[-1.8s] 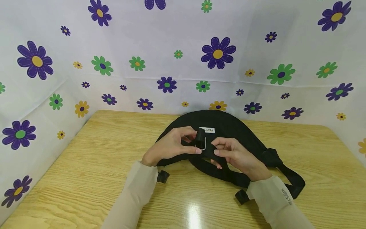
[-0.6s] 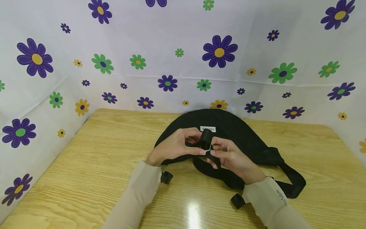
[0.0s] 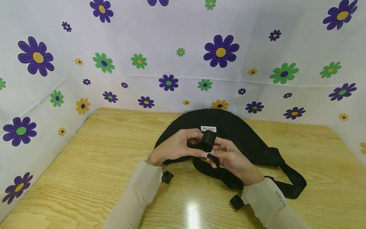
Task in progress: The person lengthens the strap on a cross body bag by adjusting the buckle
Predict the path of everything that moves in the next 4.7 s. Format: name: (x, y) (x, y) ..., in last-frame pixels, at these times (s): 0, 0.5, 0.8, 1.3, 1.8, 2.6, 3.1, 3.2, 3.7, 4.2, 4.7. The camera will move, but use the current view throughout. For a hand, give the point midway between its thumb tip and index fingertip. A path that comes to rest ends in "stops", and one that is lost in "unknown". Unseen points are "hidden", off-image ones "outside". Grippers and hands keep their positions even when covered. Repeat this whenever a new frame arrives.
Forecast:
left hand: (206, 148) (205, 148) (203, 145) (208, 148) (206, 147) (204, 146) (203, 147) (202, 147) (202, 145) (202, 145) (198, 145)
right hand: (208, 147) (210, 146) (212, 147) (210, 144) (212, 143) (206, 142) (205, 141) (204, 141) (207, 141) (208, 144) (212, 143)

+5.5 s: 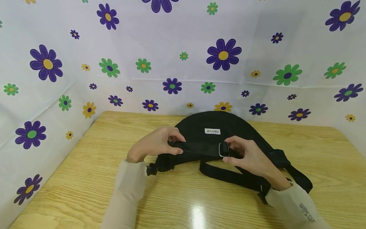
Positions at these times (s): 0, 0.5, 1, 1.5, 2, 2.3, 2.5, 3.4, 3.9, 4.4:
left hand: (184, 147) (182, 151) (216, 153) (220, 158) (221, 161) (224, 162) (227, 161) (227, 159) (229, 163) (224, 156)
right hand: (224, 151) (224, 156) (223, 157) (223, 159) (229, 162) (235, 162) (235, 162) (234, 160) (231, 160) (238, 165)

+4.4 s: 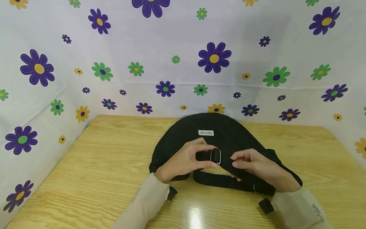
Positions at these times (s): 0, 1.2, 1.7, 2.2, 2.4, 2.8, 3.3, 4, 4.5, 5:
left hand: (216, 156) (218, 157) (220, 162) (217, 158) (217, 158) (216, 159) (217, 160) (210, 161) (206, 164) (193, 168)
right hand: (230, 165) (226, 162) (223, 159) (223, 151) (219, 153) (217, 156) (222, 158) (234, 162) (243, 169) (245, 176)

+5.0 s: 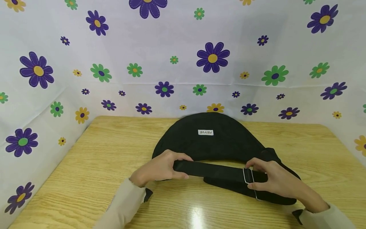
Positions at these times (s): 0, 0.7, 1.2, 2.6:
left hand: (192, 168) (181, 177) (174, 173) unknown
right hand: (245, 175) (265, 179) (279, 174) unknown

